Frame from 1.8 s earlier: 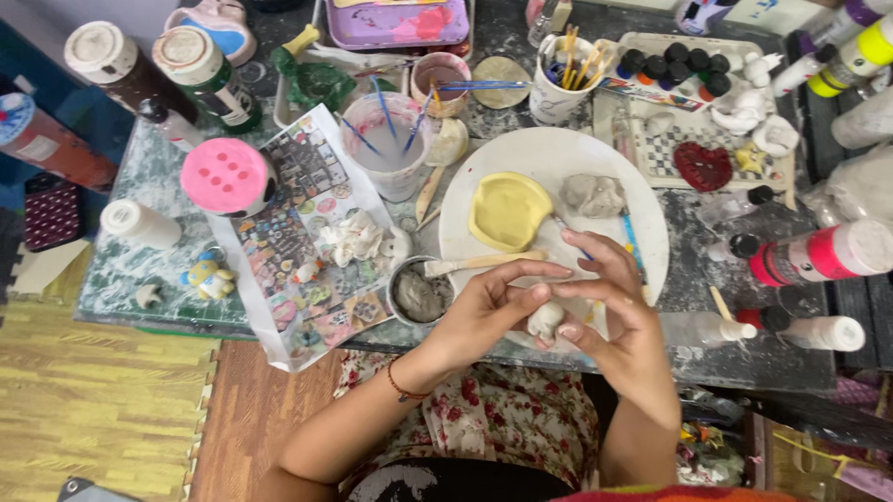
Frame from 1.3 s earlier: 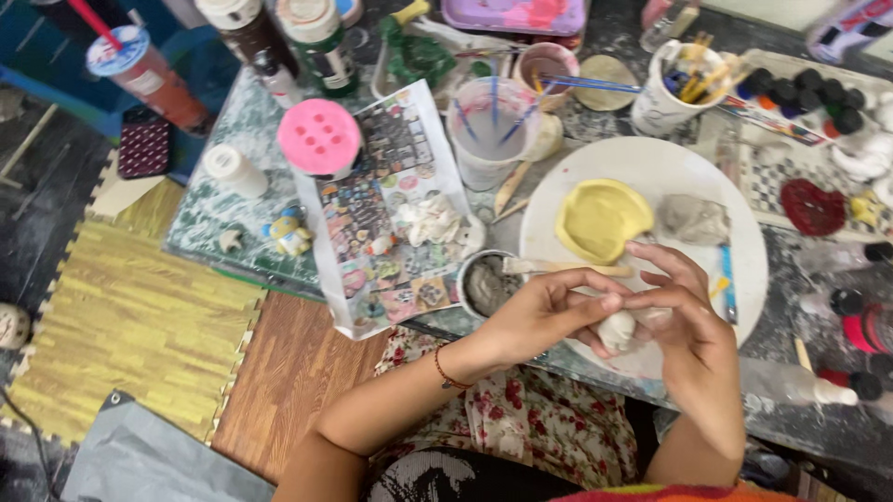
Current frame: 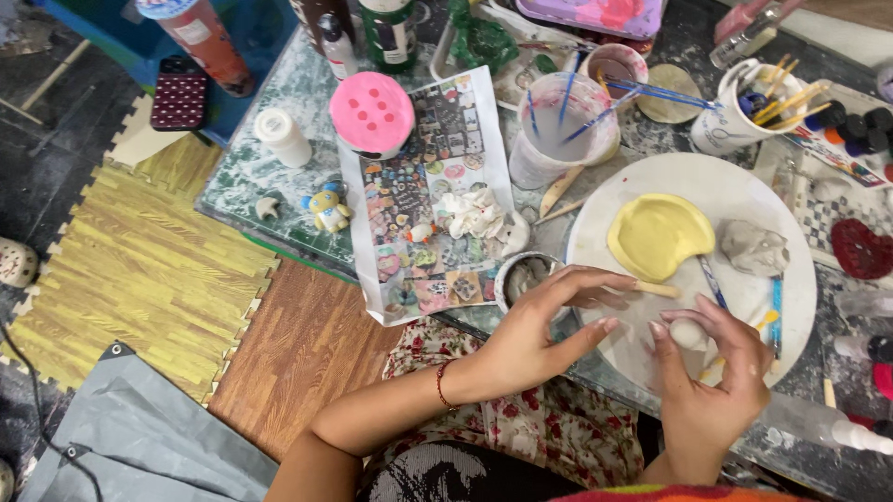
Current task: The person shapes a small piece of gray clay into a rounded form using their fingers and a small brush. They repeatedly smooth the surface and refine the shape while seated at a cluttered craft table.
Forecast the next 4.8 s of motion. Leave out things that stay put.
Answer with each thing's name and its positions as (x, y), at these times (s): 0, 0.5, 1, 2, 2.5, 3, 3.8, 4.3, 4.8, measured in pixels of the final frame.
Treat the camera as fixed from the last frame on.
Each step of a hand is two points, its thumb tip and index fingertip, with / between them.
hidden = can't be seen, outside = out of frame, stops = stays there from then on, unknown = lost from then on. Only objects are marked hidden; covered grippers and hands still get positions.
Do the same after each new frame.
small rounded gray clay figure: (687, 333) (683, 332) (666, 326) (714, 351) stops
tiny bit of gray clay: hidden hidden hidden hidden hidden (774, 268) (745, 325) hidden hidden
left hand: (607, 330)/(625, 285) (618, 341)/(638, 306) (603, 320)/(616, 288) (667, 311)/(692, 290) (731, 291)/(754, 269) (725, 290)/(748, 270) (732, 324)/(749, 326) (715, 307)/(714, 306) (710, 283)/(719, 281)
right hand: (656, 327)/(702, 304) (634, 335)/(679, 336) (602, 328)/(652, 326) (757, 307)/(787, 296) (767, 283)/(789, 270) (776, 277)/(797, 274) (745, 327)/(757, 317) (769, 313)/(795, 308) (751, 277)/(772, 255)

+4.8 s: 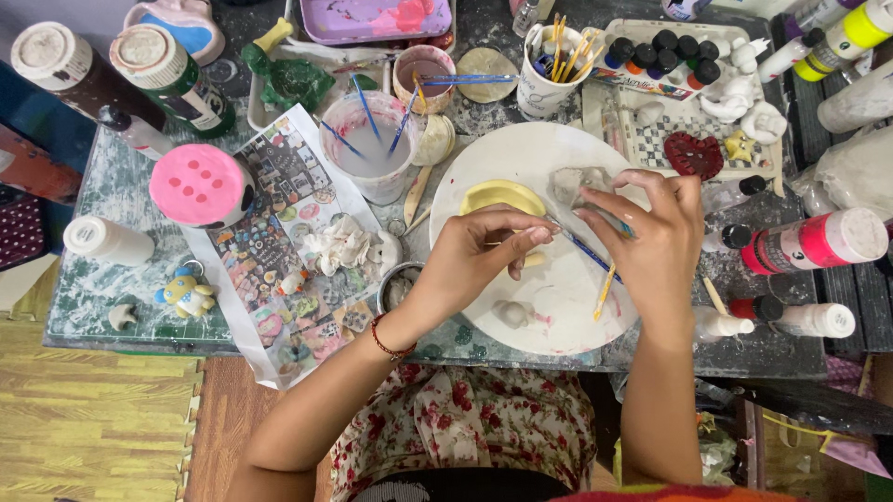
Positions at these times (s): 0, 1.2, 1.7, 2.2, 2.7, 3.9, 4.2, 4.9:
tiny bit of gray clay: hidden hidden (574, 205) (551, 252) (542, 256) (550, 252) (563, 243) (543, 256)
left hand: (537, 236)/(550, 230) (532, 237)/(549, 236) (533, 239)/(548, 237) (533, 263)/(550, 254) (528, 261)/(532, 273) (520, 256)/(548, 248) (511, 250)/(538, 235) (510, 255)/(533, 242)
right hand: (582, 216)/(586, 192) (582, 220)/(591, 202) (579, 215)/(585, 205) (546, 256)/(558, 247) (537, 268)/(548, 252) (557, 262)/(573, 266) (568, 253)/(560, 244) (547, 250)/(563, 254)

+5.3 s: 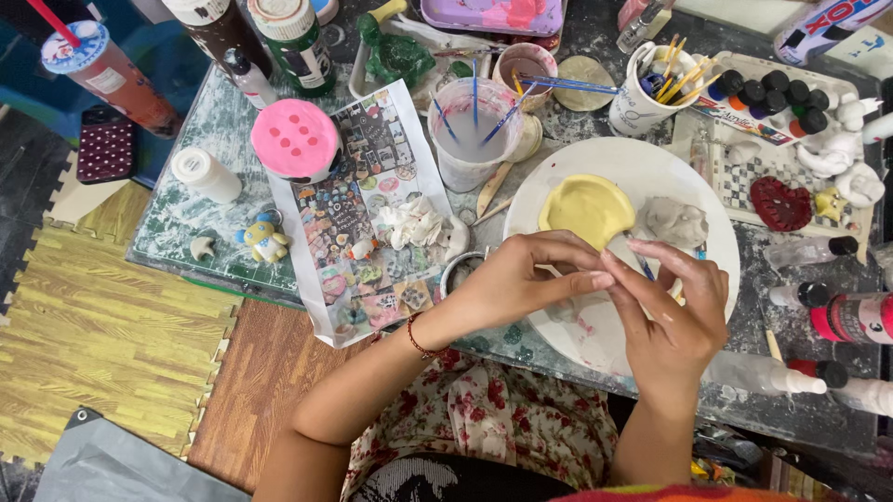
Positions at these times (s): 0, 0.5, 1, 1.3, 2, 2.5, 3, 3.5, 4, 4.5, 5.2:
small rounded gray clay figure: hidden hidden hidden hidden (563, 312) (561, 303) (575, 331) (583, 352) (587, 359) (592, 365) (601, 366)
left hand: (598, 290)/(606, 278) (598, 292)/(607, 279) (592, 287)/(601, 273) (592, 289)/(608, 278) (548, 339)/(590, 295) (552, 318)/(581, 294) (557, 347)/(583, 318) (563, 365)/(594, 337) (565, 374)/(602, 349) (572, 382)/(607, 360) (577, 381)/(611, 356)
right hand: (604, 278)/(616, 257) (604, 291)/(620, 273) (593, 293)/(610, 273) (598, 290)/(614, 278) (628, 301)/(637, 287) (625, 307)/(636, 292) (606, 354)/(622, 340) (599, 354)/(615, 344) (604, 360)/(618, 350) (611, 366)/(621, 353) (628, 380)/(628, 356)

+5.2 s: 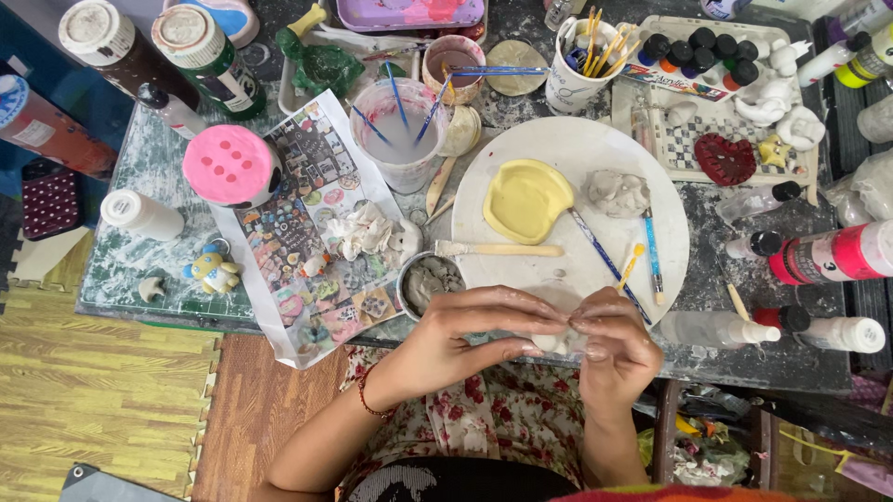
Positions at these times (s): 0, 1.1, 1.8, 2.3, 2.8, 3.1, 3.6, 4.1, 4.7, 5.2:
small rounded gray clay figure: (554, 339) (552, 328) (560, 339) (559, 339) (558, 346) (559, 344) (561, 344) (562, 325) (566, 333) (573, 350)
left hand: (529, 358)/(555, 329) (534, 344)/(546, 312) (542, 359)/(554, 330) (541, 356)/(554, 326) (540, 364)/(552, 334) (540, 365)/(552, 335) (540, 357)/(555, 328) (545, 348)/(561, 313) (548, 340)/(572, 313) (555, 355)/(566, 331)
right hand: (582, 349)/(580, 325) (562, 352)/(587, 333) (569, 359)/(584, 346) (567, 362)/(583, 348) (556, 366)/(580, 357) (560, 363)/(577, 351) (556, 366)/(577, 356) (581, 368)/(601, 349) (553, 367)/(576, 359) (577, 380)/(601, 360)

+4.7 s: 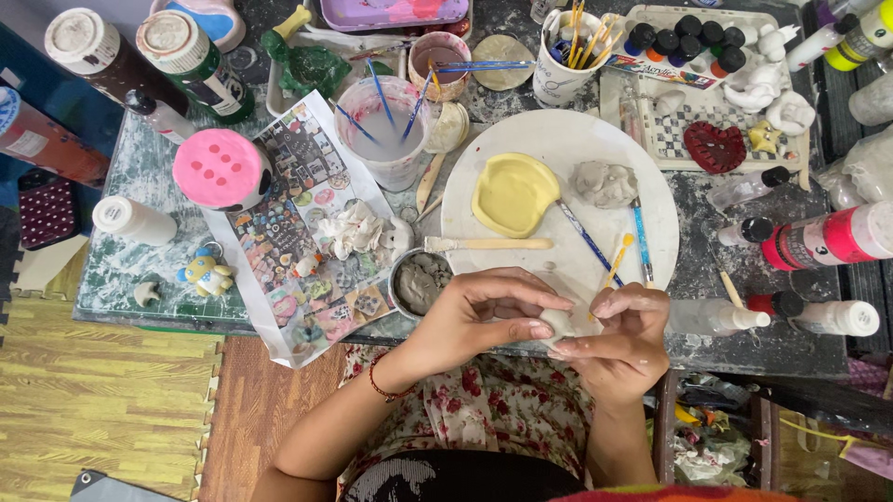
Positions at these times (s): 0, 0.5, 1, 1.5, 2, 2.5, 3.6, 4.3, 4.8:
small rounded gray clay figure: (557, 325) (564, 342) (567, 332) (567, 329) (570, 328) (538, 296) (545, 304) (557, 321) (560, 324)
dark blue paintbrush: (599, 254) (599, 254) (599, 254) (599, 254) (599, 254) (599, 254) (643, 250) (725, 341) (701, 376)
thin yellow sculpting tool: (614, 268) (614, 268) (614, 268) (614, 268) (614, 268) (614, 268) (587, 262) (575, 251) (575, 251)
left hand: (538, 333)/(561, 305) (546, 347)/(556, 323) (550, 339)/(562, 314) (546, 333)/(566, 302) (545, 340)/(567, 307) (525, 301)/(546, 275) (541, 329)/(557, 277) (547, 344)/(568, 302) (550, 347)/(575, 304)
right hand: (545, 359)/(567, 351) (569, 372)/(592, 351) (557, 357)/(591, 334) (558, 369)/(600, 338) (568, 358)/(598, 346) (640, 298)/(653, 291) (660, 273)/(678, 271) (829, 355)/(771, 341) (795, 411)/(761, 381)

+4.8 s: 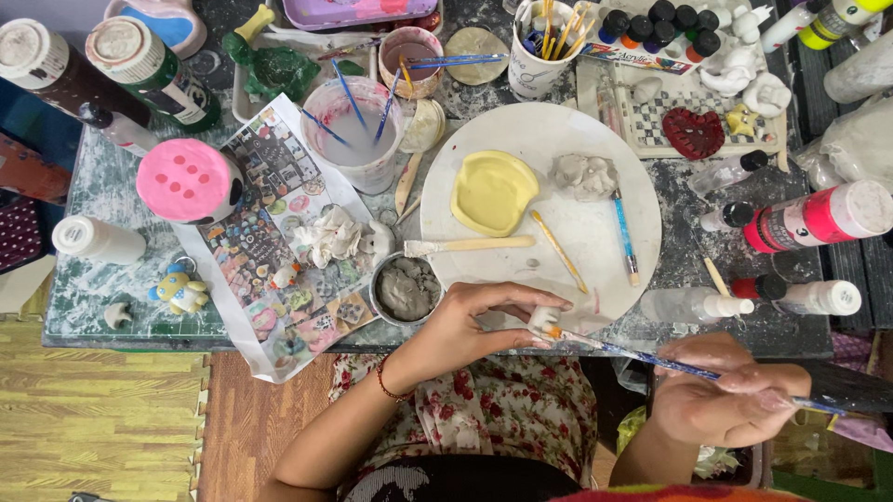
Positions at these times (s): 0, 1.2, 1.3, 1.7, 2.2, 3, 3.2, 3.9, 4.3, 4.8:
small rounded gray clay figure: (543, 322) (538, 324) (521, 306) (418, 256) (414, 257) (421, 264) (424, 262) (421, 258) (417, 249) (420, 241)
dark blue paintbrush: (684, 368) (715, 381) (739, 345) (374, 85) (336, 91) (337, 95) (331, 100) (343, 53) (347, 72) (353, 83)
left hand: (534, 345)/(557, 301) (529, 349)/(547, 306) (520, 334)/(532, 288) (424, 279)/(415, 233) (420, 279)/(414, 233) (431, 291)/(415, 243) (433, 290)/(418, 242) (430, 284)/(416, 239) (424, 273)/(412, 230) (424, 266)/(414, 223)
right hand: (776, 397)/(743, 368) (775, 408)/(797, 366) (836, 386)/(853, 328) (351, 105)/(366, 98) (334, 113)/(338, 91) (334, 111)/(337, 93) (325, 110)/(329, 93) (337, 65)/(348, 57) (347, 87)/(356, 75) (352, 94)/(356, 83)

